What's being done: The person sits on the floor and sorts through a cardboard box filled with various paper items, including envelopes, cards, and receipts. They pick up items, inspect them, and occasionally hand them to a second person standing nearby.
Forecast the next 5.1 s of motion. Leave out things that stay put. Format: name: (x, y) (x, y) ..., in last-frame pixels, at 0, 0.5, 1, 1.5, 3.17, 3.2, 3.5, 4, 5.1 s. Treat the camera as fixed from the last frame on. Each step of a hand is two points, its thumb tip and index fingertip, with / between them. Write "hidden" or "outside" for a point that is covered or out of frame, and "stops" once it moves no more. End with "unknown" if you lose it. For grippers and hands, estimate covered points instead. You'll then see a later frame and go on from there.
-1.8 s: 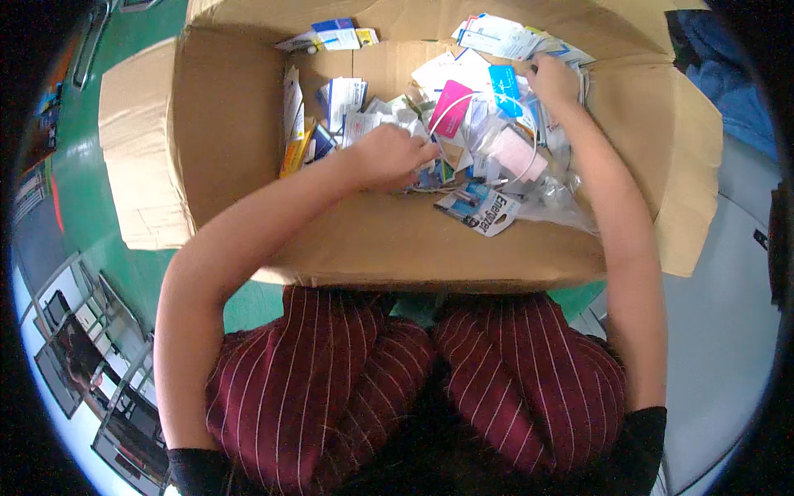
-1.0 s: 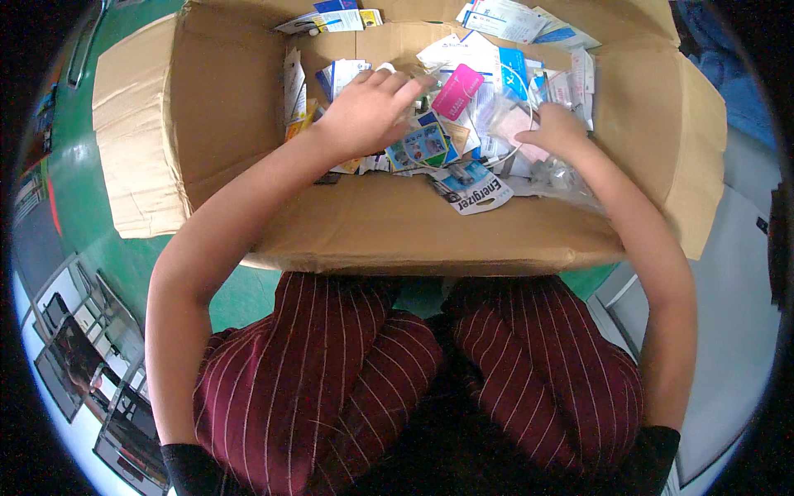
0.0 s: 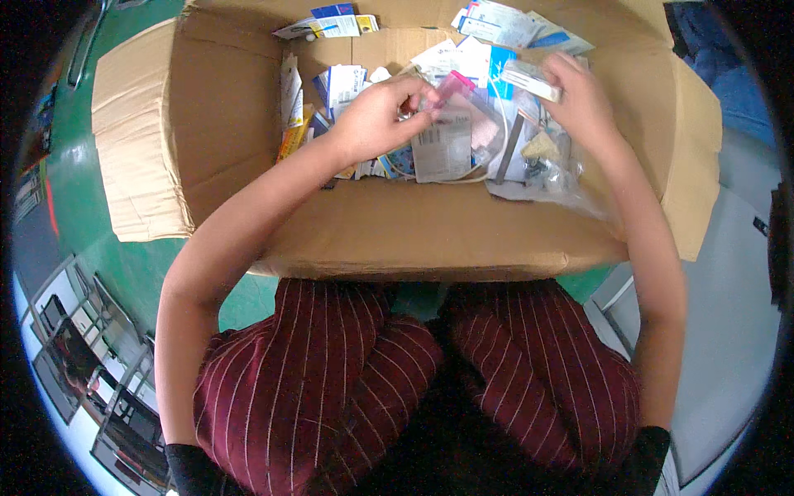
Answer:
stack of white business cards: (530, 81) (470, 119) (405, 102) (394, 92) (418, 139) (429, 156) (430, 156) (431, 157) hidden
clear bag with pink pad: (474, 124) (482, 142) (490, 162) stops
left hand: (434, 120)/(427, 103) (473, 154)/(478, 86) (423, 128)/(410, 97) (416, 122)/(402, 94) (409, 160)/(421, 138) (415, 166)/(429, 144) (415, 167)/(430, 146) (417, 168)/(432, 148) (446, 96)/(427, 47)
right hand: (544, 95)/(555, 85) (512, 127)/(522, 98) (523, 105)/(516, 104) (490, 78)/(495, 76) (555, 104)/(549, 100) (556, 106)/(554, 105) (572, 107)/(579, 111) (522, 74)/(522, 64) (654, 70)/(632, 55)

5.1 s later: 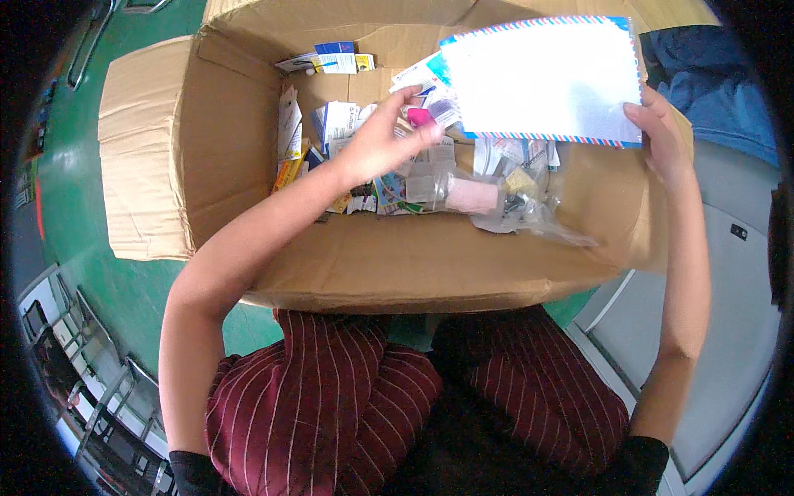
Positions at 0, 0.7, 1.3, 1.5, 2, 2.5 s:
pack of airmail envelopes: (543, 82) (653, 30) outside hidden hidden hidden
plain white envelope: hidden (486, 148) (524, 140) (601, 119) hidden hidden
left hand: (436, 136)/(418, 88) outside outside unknown
right hand: (626, 103)/(606, 90) (475, 111)/(476, 104) (549, 132)/(560, 118) (667, 135)/(693, 149) unknown

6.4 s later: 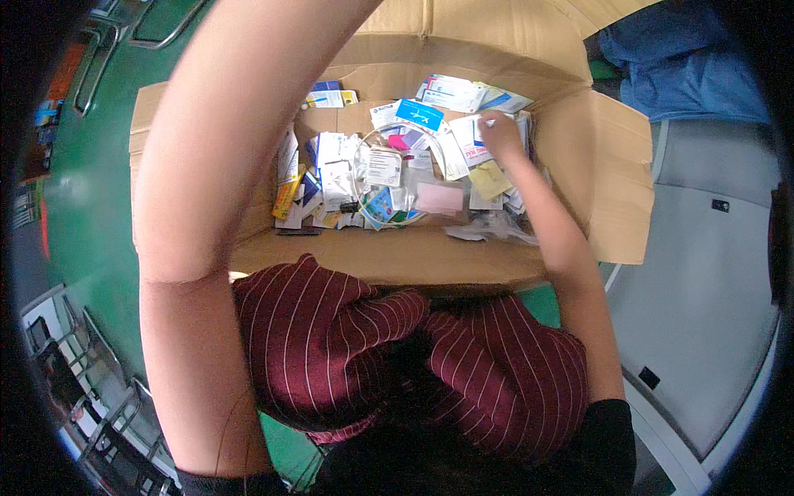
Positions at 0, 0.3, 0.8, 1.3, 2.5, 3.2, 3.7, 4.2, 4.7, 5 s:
yellow carton: (287, 196) (287, 196) (287, 196) hidden (289, 173) (307, 169) (320, 170) (330, 170) (396, 115) (399, 131)
right hand: (481, 122)/(488, 122) (499, 99)/(498, 113) (430, 159)/(437, 135) (417, 186)/(397, 171) (377, 158)/(380, 156) (384, 159)/(387, 159) (353, 141)/(358, 165) (362, 123)/(352, 147) (428, 71)/(419, 87) (423, 88)/(421, 107)

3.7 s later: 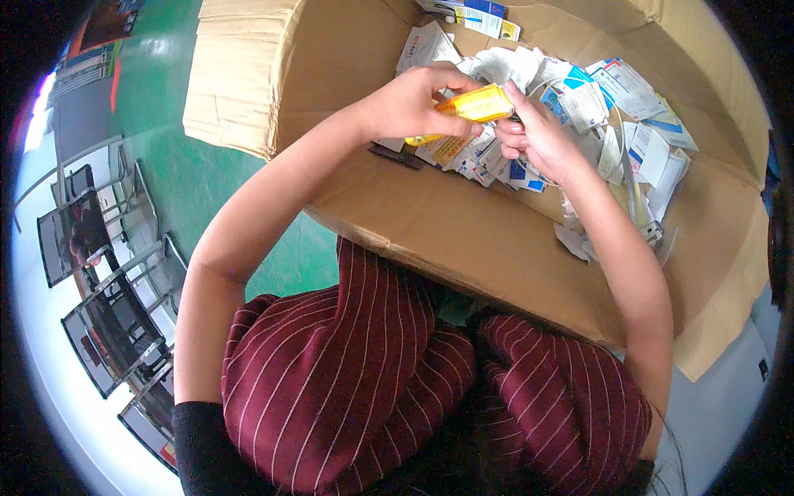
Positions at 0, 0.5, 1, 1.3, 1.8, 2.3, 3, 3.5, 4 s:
yellow carton: (466, 109) (485, 111) (580, 77) (570, 96) (577, 104) (591, 108) (717, 204) hidden (714, 265)
blue cards with black binder clip: (476, 94) (476, 94) (476, 94) (476, 94) (476, 94) (476, 94) (483, 87) (499, 51) (668, 119)
left hand: (473, 133)/(483, 96) (507, 123)/(492, 81) (422, 122)/(418, 84) (430, 146)/(427, 114) (413, 159)/(417, 145) (443, 150)/(452, 119) (483, 99)/(472, 80) (486, 28)/(499, 36) outside/(633, 39)
right hand: (504, 83)/(498, 114) (525, 67)/(499, 89) (616, 48)/(595, 59) (599, 63)/(587, 81) (599, 67)/(591, 89) (618, 72)/(607, 88) unknown

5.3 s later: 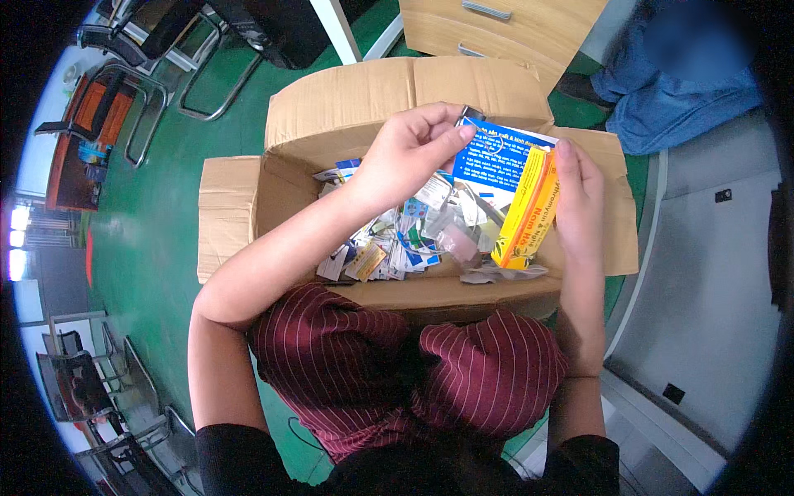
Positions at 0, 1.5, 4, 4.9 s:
stack of white business cards: hidden hidden (432, 183) (448, 193)
yellow carton: (527, 207) (701, 100) hidden hidden
blue cards with black binder clip: (499, 161) (651, 2) hidden hidden
left hand: (471, 130)/(480, 124) outside (257, 314)/(268, 304) (292, 294)/(295, 285)
right hand: (561, 142)/(539, 153) (743, 128)/(726, 97) (437, 196)/(442, 173) (464, 188)/(444, 182)

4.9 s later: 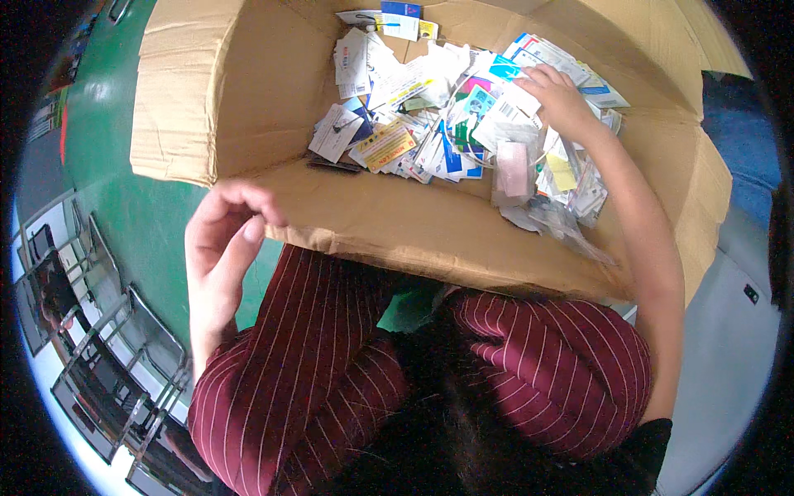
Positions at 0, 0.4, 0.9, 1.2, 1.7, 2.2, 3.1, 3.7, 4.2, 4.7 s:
stack of white business cards: (521, 97) (522, 93) (550, 104) (542, 111) (510, 88) (508, 81) (545, 99) (506, 61) (512, 60) (533, 41)
clear bag with pink pad: (512, 170) (512, 170) (512, 178) (518, 156) (530, 70) (542, 75) (576, 92) (563, 73) (570, 73) (602, 58)
white cards with bold black lettering: hidden hidden hidden hidden hidden hidden (559, 112) (513, 52) (516, 51) (539, 34)
clear bag with yellow note: (561, 171) (561, 171) (561, 171) (561, 171) (561, 171) (561, 171) (561, 171) (556, 172) (580, 167) (658, 178)
flat gray metal strip: hidden hidden (579, 156) (579, 156) (579, 156) (579, 156) (579, 156) (562, 138) (578, 119) (674, 117)
left hand: (262, 223)/(271, 200) (476, 126)/(463, 118) (515, 159)/(514, 129) (497, 137)/(492, 128) (495, 82)/(487, 78) (493, 71)/(480, 59) (548, 87)/(543, 64) (518, 59)/(505, 34) (523, 55)/(511, 28) (549, 49)/(531, 17)
right hand: (543, 101)/(522, 81) (537, 105)/(521, 81) (561, 95)/(560, 91) (552, 100)/(546, 101) (522, 71)/(525, 66) (602, 197)/(600, 182) (575, 82)/(589, 73) (555, 153)/(574, 144) (587, 142)/(598, 129) (675, 152)/(687, 128)

